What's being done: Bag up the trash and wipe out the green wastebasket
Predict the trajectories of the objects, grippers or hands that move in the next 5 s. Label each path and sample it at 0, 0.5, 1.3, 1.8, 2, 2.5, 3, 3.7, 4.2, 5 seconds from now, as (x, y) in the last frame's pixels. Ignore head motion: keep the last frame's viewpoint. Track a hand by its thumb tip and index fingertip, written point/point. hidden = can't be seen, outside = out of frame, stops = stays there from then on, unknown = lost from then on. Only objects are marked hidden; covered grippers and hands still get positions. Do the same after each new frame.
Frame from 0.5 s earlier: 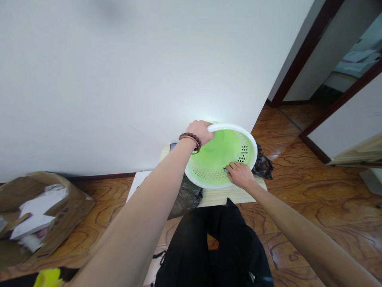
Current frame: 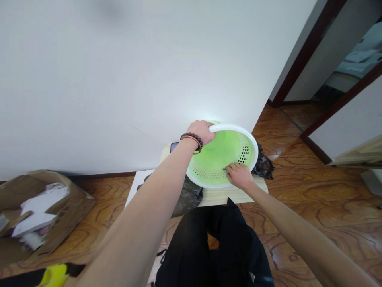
small gray wiping cloth: (226, 170) (225, 171) (222, 171) (214, 173) (224, 167) (205, 173) (205, 170) (207, 173) (208, 176) (213, 168)
right hand: (228, 173)/(228, 170) (227, 174)/(226, 171) (225, 174)/(223, 171) (217, 174)/(212, 172) (228, 169)/(224, 166) (209, 176)/(204, 175) (208, 172)/(205, 170) (233, 159)/(231, 162) (211, 178)/(206, 177) (217, 170)/(214, 169)

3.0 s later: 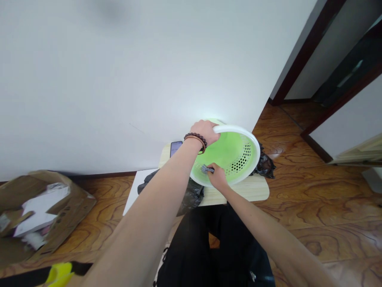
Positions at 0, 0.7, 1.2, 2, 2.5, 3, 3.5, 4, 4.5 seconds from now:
small gray wiping cloth: (207, 169) (209, 172) (210, 175) (215, 167) (215, 169) (219, 165) (220, 171) stops
right hand: (210, 172)/(207, 169) (236, 158)/(233, 161) (213, 177)/(208, 176) (219, 169)/(216, 169) (220, 171)/(216, 170) (222, 163)/(221, 160) (230, 165)/(230, 163) (232, 170)/(228, 167) (224, 170)/(226, 168)

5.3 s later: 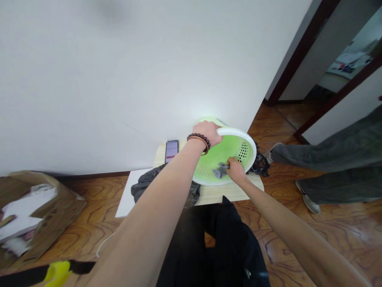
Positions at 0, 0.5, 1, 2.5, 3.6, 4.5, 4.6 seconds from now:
small gray wiping cloth: (220, 171) (217, 170) (213, 171) (212, 178) (219, 165) (215, 169) (215, 173)
left hand: (220, 136)/(220, 131) (219, 136)/(219, 132) (219, 137)/(220, 132) (219, 137)/(221, 132) (220, 138)/(221, 132) (211, 128)/(209, 124) (212, 129)/(211, 124)
right hand: (231, 168)/(228, 166) (220, 171)/(222, 169) (211, 176)/(217, 170) (213, 182)/(215, 176) (223, 166)/(220, 165) (219, 171)/(217, 167) (218, 174)/(216, 170)

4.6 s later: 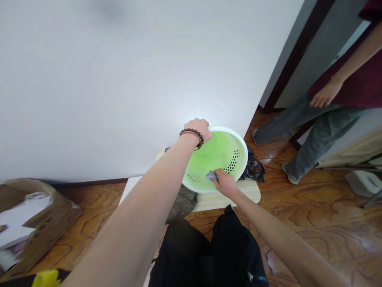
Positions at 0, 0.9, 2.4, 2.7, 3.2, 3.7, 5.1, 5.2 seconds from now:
small gray wiping cloth: (212, 175) (216, 175) (221, 165) (202, 175) (206, 173) (209, 171) (212, 172) (212, 172)
left hand: (209, 133)/(207, 129) (221, 131)/(222, 115) (214, 133)/(225, 123) (212, 133)/(223, 123) (213, 133)/(223, 123) stops
right hand: (215, 177)/(213, 173) (219, 176)/(218, 173) (224, 166)/(222, 166) (207, 177)/(204, 175) (211, 175)/(209, 174) (216, 172)/(214, 172) stops

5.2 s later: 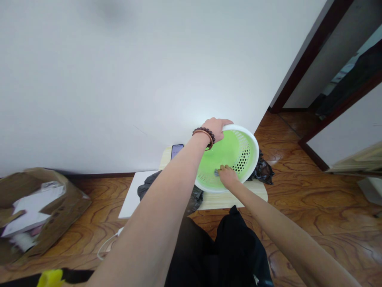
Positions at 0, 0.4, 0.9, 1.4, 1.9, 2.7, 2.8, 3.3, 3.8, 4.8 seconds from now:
small gray wiping cloth: (217, 172) (206, 174) (209, 173) (216, 170) (207, 175) (218, 176) (221, 175) (211, 179) (203, 177) (217, 181)
right hand: (222, 173)/(219, 174) (212, 176)/(208, 176) (216, 175)/(213, 174) (221, 170)/(219, 171) (212, 177)/(208, 177) (224, 176)/(220, 177) (227, 175)/(223, 176) (217, 180)/(209, 179) (207, 179)/(201, 175) (221, 181)/(214, 180)

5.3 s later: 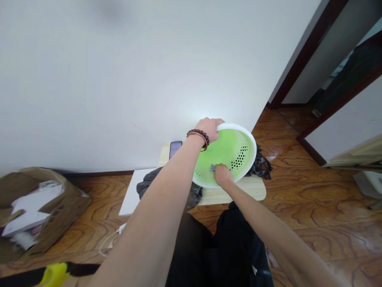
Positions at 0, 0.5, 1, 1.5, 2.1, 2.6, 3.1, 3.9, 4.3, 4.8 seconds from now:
small gray wiping cloth: (213, 168) (223, 162) (212, 175) (223, 173) (227, 170) (211, 175) (224, 163) (206, 170) (221, 161) (212, 168)
left hand: (216, 133)/(224, 126) (219, 133)/(226, 126) (219, 140)/(227, 131) (206, 143)/(204, 126) (218, 131)/(233, 116) (218, 136)/(218, 133) (199, 153)/(202, 137) (195, 164)/(198, 147) (190, 167)/(191, 150) (188, 169)/(189, 153)
right hand: (218, 171)/(216, 170) (227, 164)/(226, 165) (216, 178)/(213, 176) (228, 176)/(225, 174) (233, 172)/(230, 171) (216, 178)/(214, 177) (229, 166)/(226, 164) (211, 172)/(208, 169) (224, 164)/(222, 164) (215, 170)/(213, 169)

